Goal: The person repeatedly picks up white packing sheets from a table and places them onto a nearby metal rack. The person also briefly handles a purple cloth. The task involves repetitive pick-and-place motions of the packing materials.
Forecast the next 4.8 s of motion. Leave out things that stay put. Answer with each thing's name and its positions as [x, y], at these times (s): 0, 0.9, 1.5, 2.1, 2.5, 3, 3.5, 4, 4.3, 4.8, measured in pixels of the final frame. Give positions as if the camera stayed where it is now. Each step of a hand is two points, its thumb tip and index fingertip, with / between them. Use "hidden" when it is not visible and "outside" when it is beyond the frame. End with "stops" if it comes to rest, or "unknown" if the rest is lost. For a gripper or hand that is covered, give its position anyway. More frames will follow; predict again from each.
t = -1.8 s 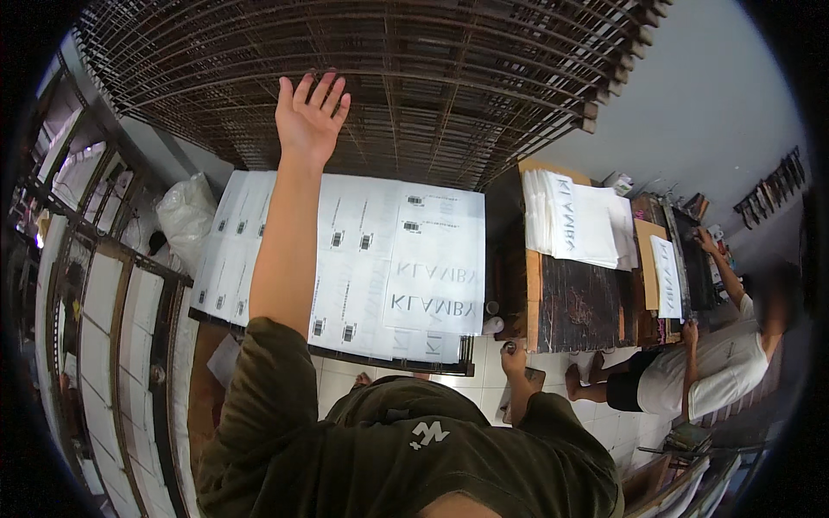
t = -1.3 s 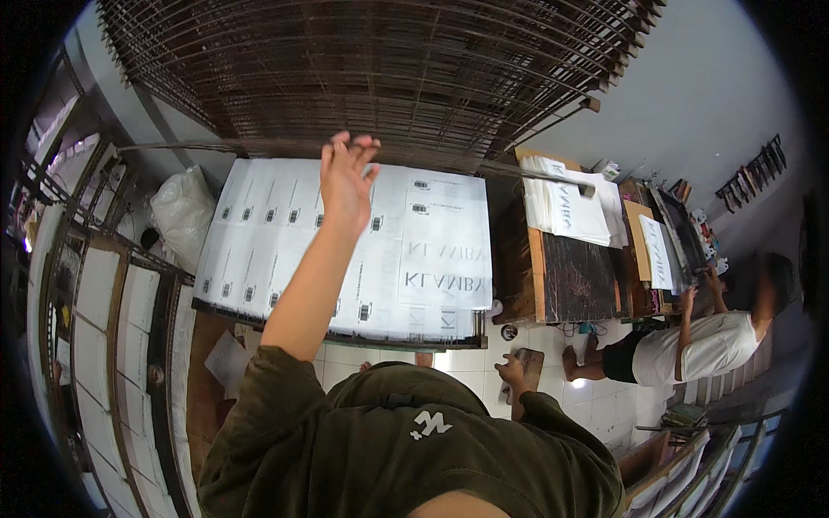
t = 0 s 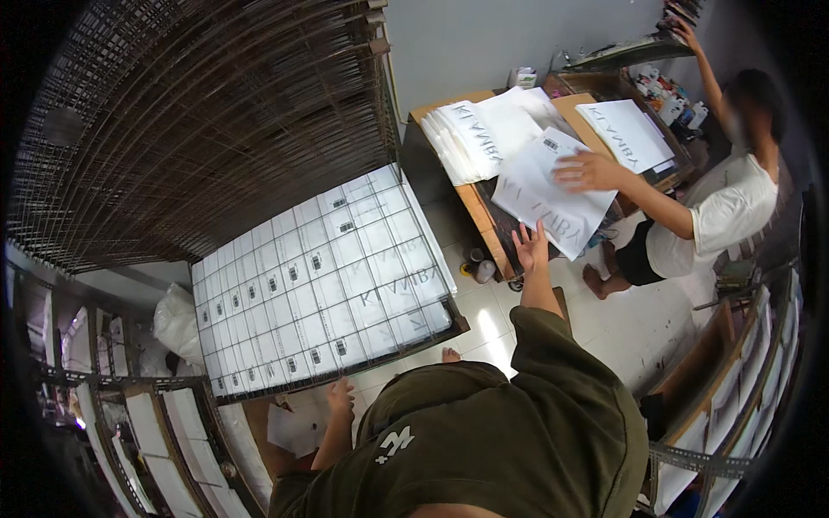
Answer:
white KLAMBY printed sheet: [554, 192] [435, 246] [165, 366] [190, 303] [217, 288] [220, 288] [225, 288] stops
left hand: [346, 379]/[338, 382] [364, 406]/[349, 406] [321, 440]/[316, 444] [326, 457]/[325, 463] [327, 466]/[326, 471] [321, 459]/[320, 464] [320, 460]/[319, 465] [317, 427]/[312, 431] [344, 401]/[338, 402] [354, 399]/[344, 397]
right hand: [536, 225]/[541, 225] [435, 170]/[423, 130] [183, 333]/[173, 346] [235, 277]/[228, 260] [262, 268]/[258, 251] [262, 269]/[260, 252] [266, 265]/[266, 249] [346, 277]/[342, 264] [458, 240]/[461, 226] [538, 223]/[553, 223]

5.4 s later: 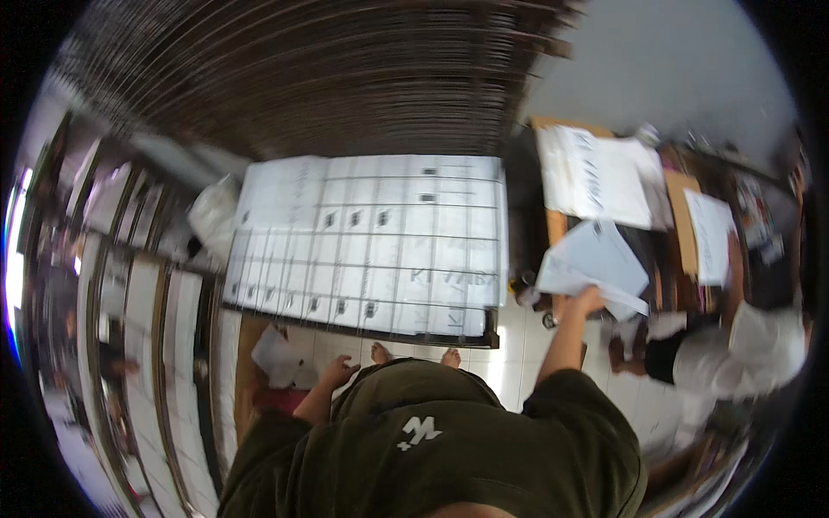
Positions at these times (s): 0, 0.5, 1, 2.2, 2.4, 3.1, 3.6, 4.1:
white KLAMBY printed sheet: [593, 265] [497, 234] [216, 243] [301, 196] [303, 197] [308, 191] stops
left hand: [359, 365]/[348, 356] [354, 361]/[345, 355] [326, 380]/[320, 380] [300, 403]/[299, 407] [300, 402]/[297, 405] [309, 388]/[305, 390] [342, 361]/[335, 357] [369, 362]/[368, 358]
right hand: [596, 283]/[606, 280] [508, 179]/[500, 162] [274, 224]/[249, 225] [350, 195]/[353, 174] [351, 196]/[352, 175] [365, 256]/[366, 238] [470, 398]/[469, 386] [515, 345]/[518, 334]

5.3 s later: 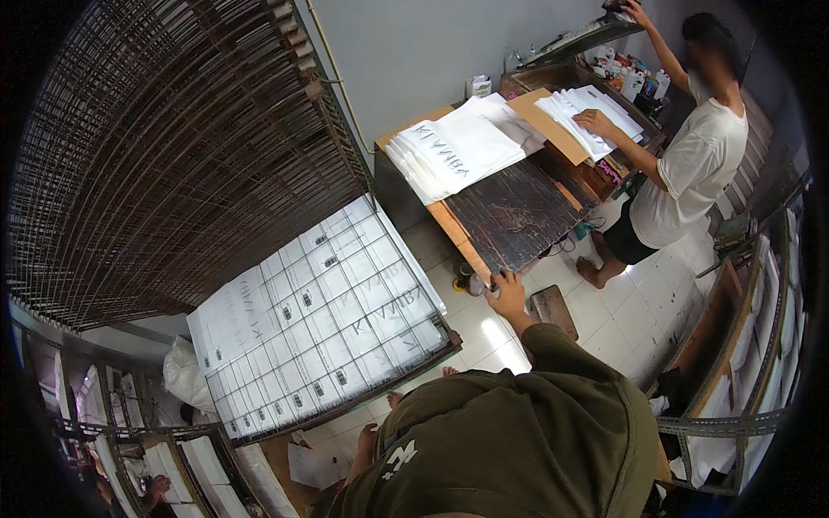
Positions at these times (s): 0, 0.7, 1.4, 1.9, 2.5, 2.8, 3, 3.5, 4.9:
white KLAMBY printed sheet: [583, 120] [530, 185] [454, 219] [308, 294] [233, 328] [252, 307] [264, 300] stops
left hand: [381, 428]/[374, 424] [377, 437]/[367, 435] [386, 425]/[377, 425] [372, 445]/[368, 448] [352, 450]/[352, 453] [353, 470]/[354, 475] [353, 474]/[354, 479] [346, 467]/[347, 472] [369, 455]/[365, 455]
right hand: [490, 291]/[496, 274] [517, 213]/[519, 212] [433, 190]/[428, 171] [288, 299]/[272, 303] [263, 287]/[247, 275] [291, 288]/[284, 272] [303, 282]/[295, 267] [301, 278]/[291, 264] [486, 287]/[493, 265]

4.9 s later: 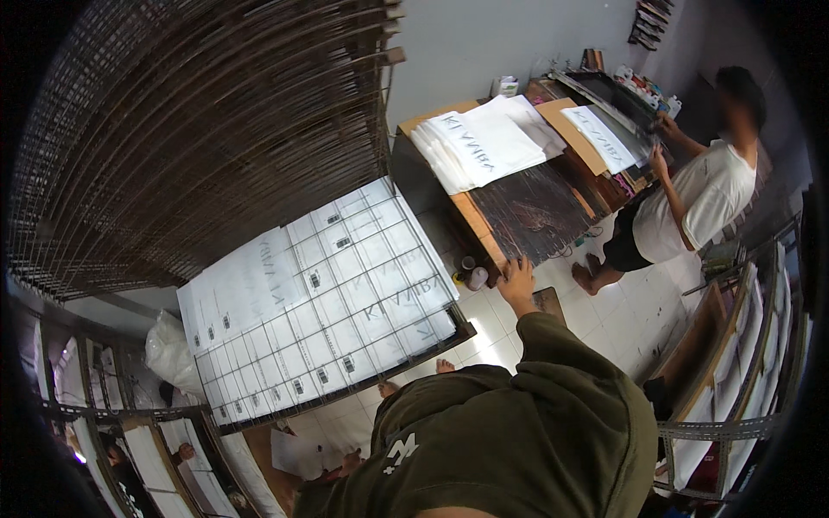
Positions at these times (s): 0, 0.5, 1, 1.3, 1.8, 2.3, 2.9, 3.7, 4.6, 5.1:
white KLAMBY printed sheet: [598, 139] [598, 139] [598, 139] [598, 139] [506, 213] [415, 260] [331, 317] [264, 284] [276, 276] [276, 273]
left hand: [368, 447]/[362, 447] [369, 431]/[365, 432] [375, 421]/[363, 417] [370, 437]/[359, 434] [385, 390]/[369, 379] [419, 310]/[411, 283] [344, 407]/[328, 403] [355, 476]/[354, 481] stops
right hand: [501, 280]/[510, 260] [501, 295]/[512, 264] [522, 229]/[534, 226] [539, 206]/[538, 209] [492, 222]/[497, 216] [433, 219]/[433, 199] [314, 308]/[291, 309] [321, 260]/[309, 241] [326, 257]/[318, 241] [324, 257]/[321, 236]

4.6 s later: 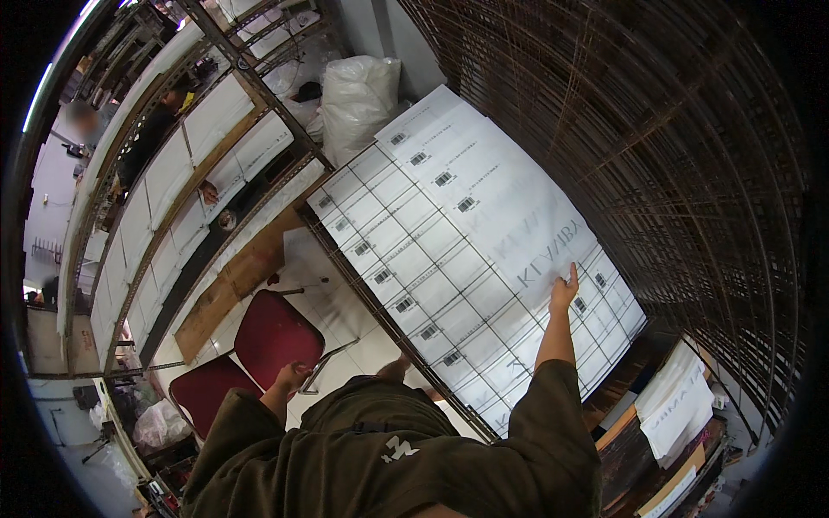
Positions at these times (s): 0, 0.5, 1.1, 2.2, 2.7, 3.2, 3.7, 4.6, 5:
white KLAMBY printed sheet: [521, 223] [492, 174] stops
white KLAMBY printed sheet: [674, 492] [674, 492] [674, 492] [674, 492] [617, 470] [599, 470] [595, 450] [512, 270] [544, 253]
left hand: [311, 373]/[303, 366] [313, 370]/[306, 363] [363, 359]/[358, 348] [381, 374]/[376, 357] [384, 377]/[378, 361] [384, 387]/[382, 370] [346, 388]/[341, 373] [305, 369]/[299, 356] [314, 425]/[305, 419]
right hand: [558, 281]/[572, 263] [559, 279]/[580, 271] [582, 431]/[593, 434] [627, 480]/[624, 483] [607, 467]/[607, 461] [578, 490]/[582, 488] [633, 466]/[649, 453] [598, 344]/[610, 311] [576, 317]/[591, 301]

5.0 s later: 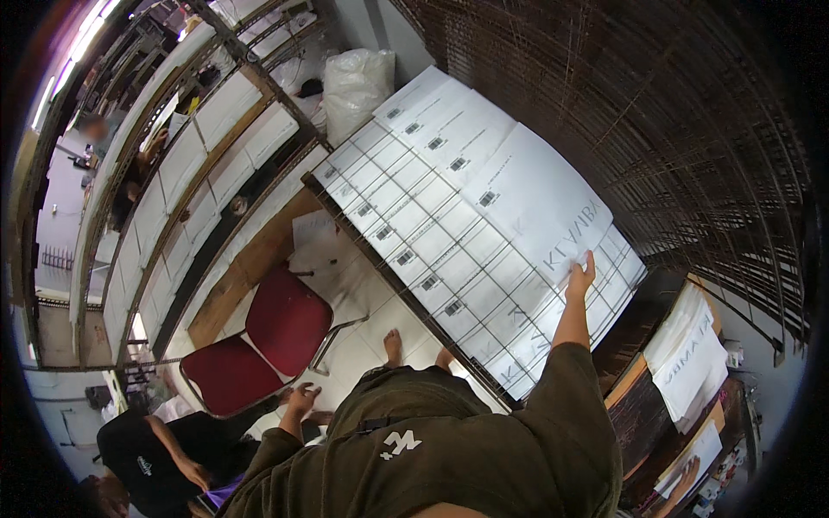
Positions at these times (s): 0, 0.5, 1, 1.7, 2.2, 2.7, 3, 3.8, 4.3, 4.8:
left hand: [321, 390]/[313, 387] [339, 396]/[329, 390] [339, 391]/[329, 385] [351, 334]/[349, 324] [370, 315]/[370, 304] [350, 330]/[352, 319] [355, 322]/[358, 314] [398, 335]/[397, 321] [414, 333]/[414, 320] [417, 331]/[418, 319]
right hand: [575, 267]/[588, 251] [570, 254]/[583, 241] [571, 256]/[585, 241] [532, 361]/[540, 349] [474, 422]/[487, 416] [452, 444]/[464, 439] [470, 432]/[486, 422] [589, 392]/[612, 407] [580, 395]/[613, 407] [579, 395]/[613, 405]

